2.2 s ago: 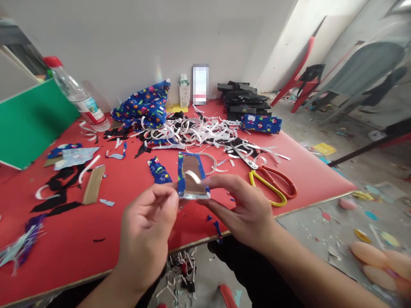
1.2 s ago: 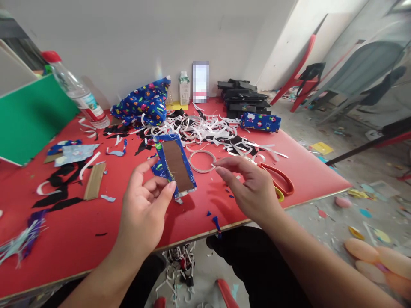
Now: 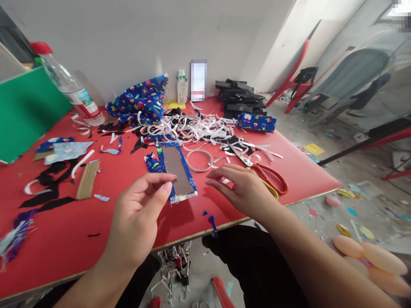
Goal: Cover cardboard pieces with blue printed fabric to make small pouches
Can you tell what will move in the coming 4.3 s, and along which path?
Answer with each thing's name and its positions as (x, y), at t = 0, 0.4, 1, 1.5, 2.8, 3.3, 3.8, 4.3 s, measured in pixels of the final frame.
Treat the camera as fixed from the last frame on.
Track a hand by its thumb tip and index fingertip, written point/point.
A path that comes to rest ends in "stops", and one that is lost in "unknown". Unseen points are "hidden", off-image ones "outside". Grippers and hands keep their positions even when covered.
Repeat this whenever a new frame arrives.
cardboard piece covered in blue printed fabric: (177, 171) (193, 177) (188, 166) (185, 169) (197, 159) (191, 165) (192, 165) (195, 169)
left hand: (170, 182)/(171, 178) (179, 194)/(182, 185) (179, 183)/(175, 187) (193, 197)/(186, 171) (168, 185)/(170, 167) (178, 186)/(179, 214) (186, 191)/(186, 220) (183, 187)/(192, 219)
right hand: (207, 181)/(207, 179) (207, 195)/(209, 194) (195, 194)/(195, 198) (194, 192)/(194, 195) (197, 190)/(198, 190) (185, 195)/(190, 206) (198, 182)/(194, 202) (210, 177)/(194, 207)

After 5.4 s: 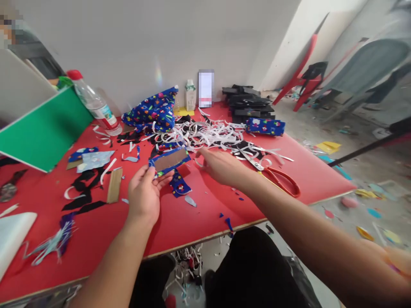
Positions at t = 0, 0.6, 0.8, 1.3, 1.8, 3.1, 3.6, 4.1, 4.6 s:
cardboard piece covered in blue printed fabric: (170, 160) (170, 163) (168, 165) (172, 168) (174, 173) (173, 169) (169, 165) (170, 165) (181, 190)
thin roll of double-sided tape: (203, 161) (180, 173) (184, 172) (185, 177) (184, 182) (202, 157) hidden hidden hidden
left hand: (159, 164)/(153, 168) (168, 168)/(172, 164) (168, 167)/(174, 164) (172, 169)/(177, 165) (169, 167)/(175, 173) (152, 164)/(161, 172) (142, 164)/(150, 170) (143, 163)/(150, 169) (181, 177)/(185, 182)
right hand: (201, 168)/(195, 159) (175, 163)/(176, 168) (177, 157)/(177, 169) (175, 164)/(175, 170) (174, 169)/(174, 176) (177, 158)/(186, 139) (189, 147)/(187, 150) (189, 146)/(190, 151) (181, 165)/(182, 168)

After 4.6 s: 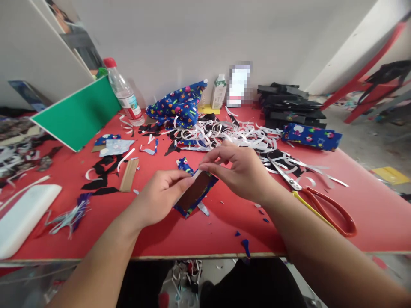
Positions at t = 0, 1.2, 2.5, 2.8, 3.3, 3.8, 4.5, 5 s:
cardboard piece covered in blue printed fabric: (195, 192) (187, 209) (195, 163) (198, 175) (197, 174) (198, 176) stops
thin roll of double-sided tape: hidden hidden (213, 173) (216, 180) (216, 184) (215, 186) (216, 190) (215, 192)
left hand: (198, 178)/(200, 185) (192, 171)/(192, 187) (183, 162)/(180, 152) (196, 166)/(197, 165) (196, 165)/(202, 164) (196, 166)/(205, 163) (196, 168)/(207, 162) (200, 167)/(206, 168)
right hand: (200, 164)/(201, 168) (195, 172)/(192, 173) (210, 155)/(204, 126) (203, 166)/(197, 124) (203, 167)/(193, 130) (203, 168)/(190, 133) (203, 171)/(186, 138) (203, 173)/(185, 143)

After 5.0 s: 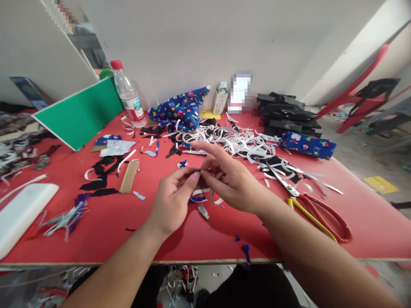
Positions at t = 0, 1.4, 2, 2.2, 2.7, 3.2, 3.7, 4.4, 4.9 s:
cardboard piece covered in blue printed fabric: (200, 182) (199, 183) (190, 170) (191, 170) (195, 169) (202, 186) (195, 202) (194, 206) (186, 204)
thin roll of double-sided tape: (218, 196) (213, 193) hidden hidden hidden hidden hidden hidden (219, 167)
left hand: (204, 171)/(209, 172) (204, 173)/(207, 173) (171, 160)/(176, 161) (170, 160)/(176, 162) (171, 161)/(177, 161) (195, 182)/(196, 184) (201, 180)/(203, 188) (197, 177)/(200, 188) (188, 170)/(191, 177)
right hand: (206, 176)/(190, 147) (202, 175)/(189, 152) (210, 156)/(213, 162) (211, 155)/(214, 160) (210, 152)/(217, 150) (208, 160)/(214, 168) (202, 178)/(203, 176) (199, 175)/(203, 179) (227, 148)/(230, 120)

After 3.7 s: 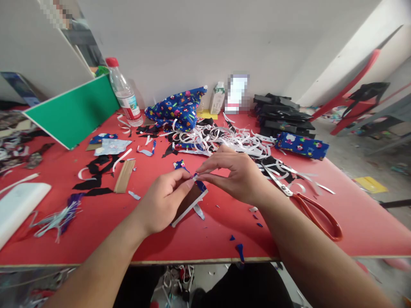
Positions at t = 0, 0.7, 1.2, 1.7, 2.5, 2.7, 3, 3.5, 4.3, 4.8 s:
cardboard piece covered in blue printed fabric: (190, 201) (189, 205) (181, 203) (183, 202) (196, 194) (195, 192) (175, 180) (210, 187) (211, 227) (249, 251)
thin roll of double-sided tape: hidden hidden (214, 167) hidden hidden hidden hidden hidden (212, 175) (212, 175)
left hand: (196, 179)/(198, 187) (192, 176)/(195, 187) (183, 169)/(186, 177) (184, 168)/(185, 174) (180, 161)/(174, 191) unknown
right hand: (197, 177)/(199, 176) (194, 175)/(198, 179) (222, 148)/(225, 120) (195, 166)/(195, 157) (186, 169)/(196, 184) (181, 171)/(194, 184) (166, 167)/(189, 187) (234, 149)/(230, 184) (204, 162)/(210, 189) (232, 152)/(249, 192)

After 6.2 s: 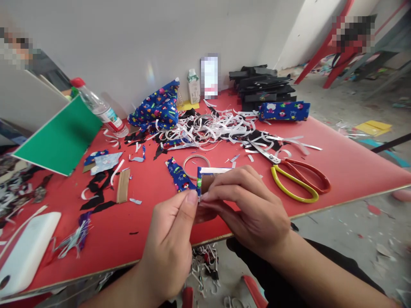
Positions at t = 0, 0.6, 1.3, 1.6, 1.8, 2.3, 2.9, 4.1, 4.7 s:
cardboard piece covered in blue printed fabric: (215, 181) (214, 183) (192, 173) (221, 209) (219, 215) (213, 231) (213, 229) (212, 222) (170, 183)
long white tape backing strip: (202, 198) (203, 199) (258, 152) hidden hidden hidden hidden hidden hidden
long white tape backing strip: (217, 170) (217, 171) (194, 161) hidden hidden hidden hidden hidden (256, 139)
left hand: (201, 189)/(220, 203) (200, 190)/(216, 203) (164, 175)/(177, 178) (194, 194)/(209, 202) (195, 191)/(209, 195) (196, 196)/(200, 217) (198, 197)/(206, 217) (201, 198)/(208, 216) (151, 172)/(150, 181)
right hand: (207, 196)/(203, 202) (208, 197)/(204, 204) (262, 150)/(265, 148) (215, 186)/(214, 188) (215, 194)/(210, 196) (210, 205)/(199, 205) (208, 204)/(204, 209) (206, 206)/(205, 210) (271, 146)/(273, 148)

